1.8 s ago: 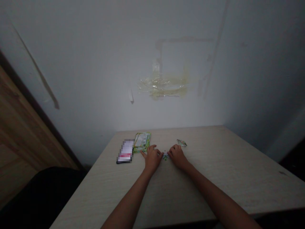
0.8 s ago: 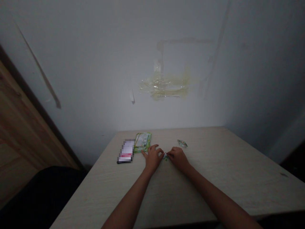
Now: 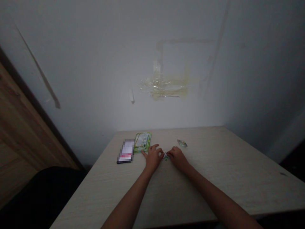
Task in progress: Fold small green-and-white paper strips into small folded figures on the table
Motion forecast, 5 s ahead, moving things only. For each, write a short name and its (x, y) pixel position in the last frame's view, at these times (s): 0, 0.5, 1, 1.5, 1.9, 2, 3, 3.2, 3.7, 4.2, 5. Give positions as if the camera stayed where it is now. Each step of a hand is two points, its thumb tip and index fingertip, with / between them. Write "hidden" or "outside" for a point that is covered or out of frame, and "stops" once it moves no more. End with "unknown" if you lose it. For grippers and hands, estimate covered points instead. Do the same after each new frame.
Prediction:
right hand: (168, 154)/(167, 154) (169, 154)/(167, 154) (169, 154)/(168, 153) (169, 154)/(168, 153) (172, 152)/(171, 149) stops

